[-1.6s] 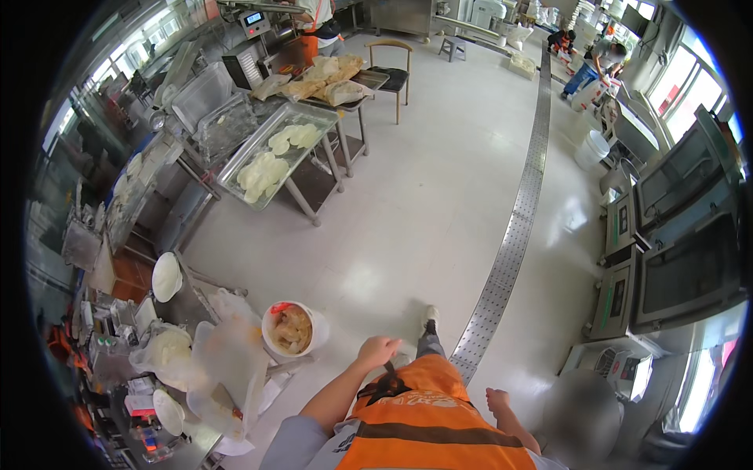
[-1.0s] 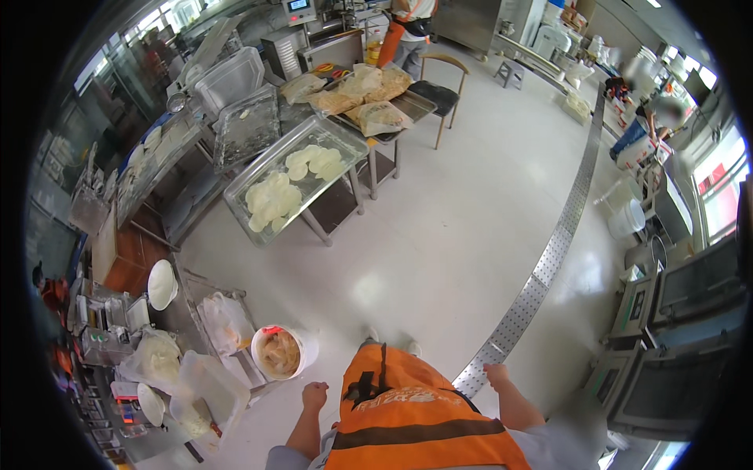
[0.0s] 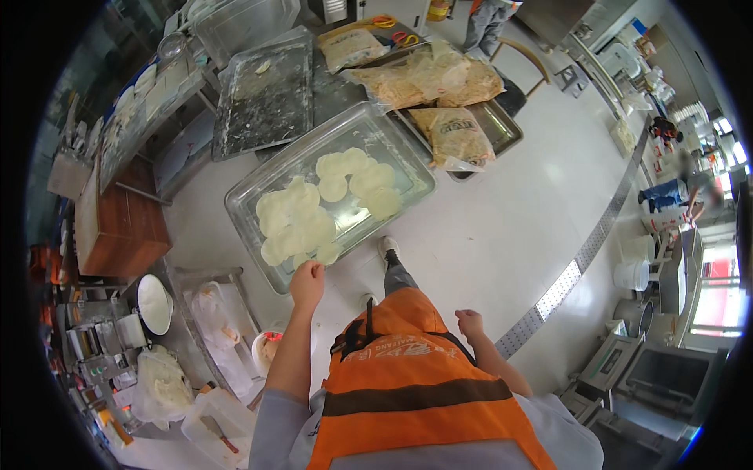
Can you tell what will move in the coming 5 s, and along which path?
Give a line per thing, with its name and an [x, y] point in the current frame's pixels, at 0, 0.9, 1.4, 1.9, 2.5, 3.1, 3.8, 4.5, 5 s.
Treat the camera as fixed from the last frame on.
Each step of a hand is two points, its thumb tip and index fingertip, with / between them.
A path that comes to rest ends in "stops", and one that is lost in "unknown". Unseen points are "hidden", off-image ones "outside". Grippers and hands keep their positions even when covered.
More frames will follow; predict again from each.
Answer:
round dough wrapper: hidden [324, 234] [324, 235] [327, 223] [323, 237] [310, 244] hidden hidden hidden
left hand: [322, 267]/[318, 267] [331, 245]/[320, 226] [320, 233]/[316, 230] [320, 218]/[321, 218] [319, 233]/[320, 236] [303, 254]/[300, 249] [309, 258]/[318, 267] [313, 293]/[315, 300] [322, 312]/[324, 330]
right hand: [456, 312]/[457, 317] [365, 195]/[360, 179] [368, 191]/[368, 187] [367, 198]/[374, 196] [384, 208]/[387, 200] [395, 197]/[396, 190] [403, 205]/[412, 215] [444, 279]/[448, 283] [441, 321]/[448, 321]

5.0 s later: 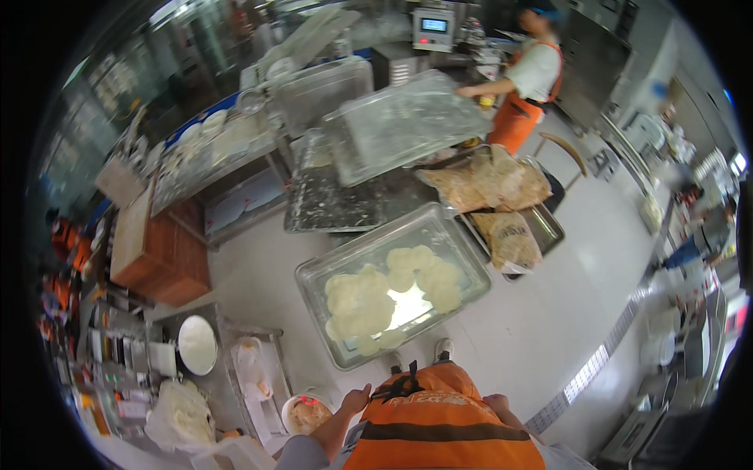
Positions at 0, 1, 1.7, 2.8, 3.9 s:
left hand: [370, 386]/[367, 402] [398, 394]/[395, 396] [428, 356]/[423, 362] [570, 310]/[564, 311] [561, 223]/[559, 224]
right hand: [479, 403]/[484, 404] [513, 405]/[512, 412] [521, 420]/[512, 426] [565, 371]/[559, 379] [624, 248]/[622, 253]

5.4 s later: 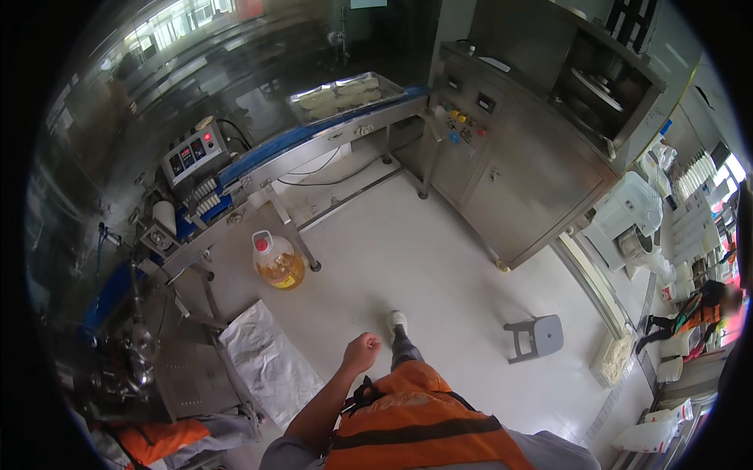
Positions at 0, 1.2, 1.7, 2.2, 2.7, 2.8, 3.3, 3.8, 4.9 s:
small stack of dough wrappers: hidden [324, 108] [324, 121] [324, 103] [308, 100] [306, 102] [298, 111] [278, 129] [262, 124]
round dough wrapper: hidden hidden hidden hidden hidden hidden hidden [259, 140] [232, 158]
left hand: [379, 343]/[377, 339] [311, 163]/[311, 164] [303, 158]/[302, 161] [312, 123]/[315, 126] [297, 119]/[306, 117] [294, 122]/[301, 120] [300, 130]/[295, 129] [274, 172]/[277, 174] [246, 183]/[237, 180]
right hand: [464, 416]/[465, 420] [341, 125]/[345, 128] [331, 124]/[341, 122] [329, 108]/[329, 109] [319, 102]/[316, 98] [316, 105]/[313, 102] [301, 108]/[300, 110] [281, 124]/[279, 129] [267, 125]/[267, 127]

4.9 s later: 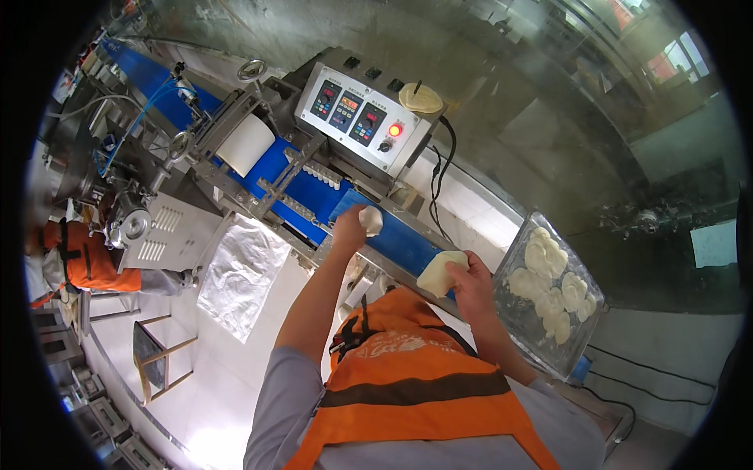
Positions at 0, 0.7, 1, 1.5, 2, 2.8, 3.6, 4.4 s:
small stack of dough wrappers: [441, 273] [397, 267] [385, 281] [443, 267] [453, 268] [413, 264] [358, 274] [338, 301]
round dough wrapper: [371, 220] [346, 212] [346, 212] [346, 212] [346, 212] [346, 212] [346, 212] hidden
round dough wrapper: hidden hidden hidden [388, 252] [368, 221] [344, 212] stops
round dough wrapper: hidden hidden hidden hidden hidden hidden [407, 276] [348, 210]
left hand: [367, 227]/[367, 207] [382, 270]/[381, 263] [371, 291]/[367, 287] [386, 244]/[388, 234] [360, 212]/[362, 203] [395, 252]/[424, 251] [350, 276]/[359, 265] [345, 301]/[341, 294]
right hand: [451, 264]/[452, 256] [409, 268]/[404, 257] [402, 262]/[393, 263] [450, 259]/[450, 250] [459, 262]/[457, 255] [422, 259]/[429, 245] [417, 265]/[413, 260] [358, 209]/[363, 211]

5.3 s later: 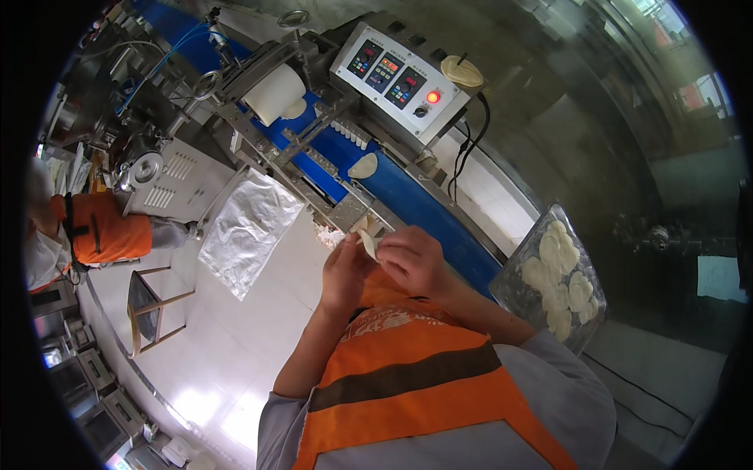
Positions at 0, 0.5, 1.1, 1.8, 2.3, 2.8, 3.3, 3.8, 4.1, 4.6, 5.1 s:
small stack of dough wrappers: [368, 243] [376, 238] [375, 249] [380, 264] [370, 266] [366, 273] [404, 302] [462, 338] [535, 331] [544, 336] [544, 336]
left hand: [357, 238]/[369, 229] [372, 254]/[372, 240] [377, 266]/[378, 251] [381, 275]/[383, 264] [381, 277]/[380, 267] [374, 285]/[373, 274] [400, 311]/[404, 303] [452, 353]/[455, 341] [493, 364]/[495, 352] [511, 361]/[511, 352] [517, 354]/[517, 341]
right hand: [384, 258]/[383, 251] [391, 262]/[399, 246] [394, 263]/[392, 255] [398, 267]/[397, 265] [394, 267]/[391, 265] [384, 279]/[384, 274] [420, 298]/[410, 299] [470, 340]/[468, 334] [538, 329]/[538, 326] [561, 318]/[565, 326] [564, 323]/[566, 317]

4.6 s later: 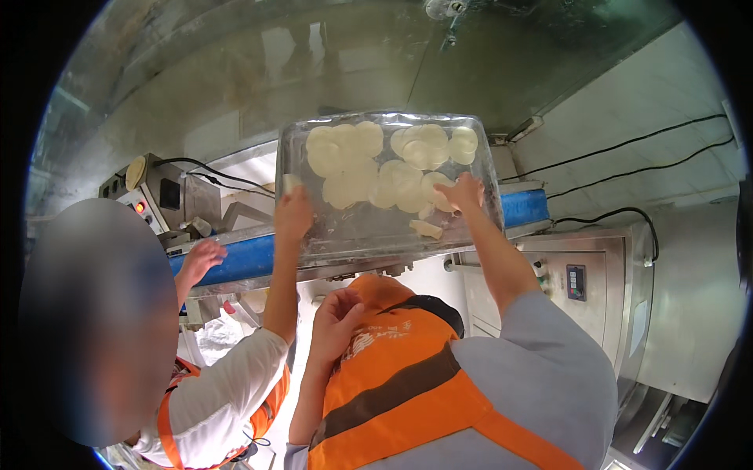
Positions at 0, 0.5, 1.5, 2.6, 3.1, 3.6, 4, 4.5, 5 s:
small stack of dough wrappers: [440, 192] [415, 206] [248, 317] [238, 344] [236, 358] [238, 350] [238, 341] [228, 366] [213, 353]
round dough wrapper: hidden hidden hidden [241, 251] [228, 262] [211, 268] [198, 274] [197, 270] [175, 286]
left hand: [361, 307]/[358, 295] [361, 294]/[358, 279] [253, 315]/[259, 297] [243, 337]/[246, 326] [243, 350]/[249, 339] [244, 343]/[249, 332] [238, 333]/[241, 321] [230, 360]/[233, 350] [215, 345]/[216, 334]
right hand: [447, 182]/[463, 182] [416, 198]/[419, 188] [272, 309]/[267, 295] [246, 242]/[251, 234] [236, 252]/[241, 248] [225, 261]/[228, 250] [232, 298]/[234, 293] [219, 280]/[212, 266] [215, 334]/[221, 329]

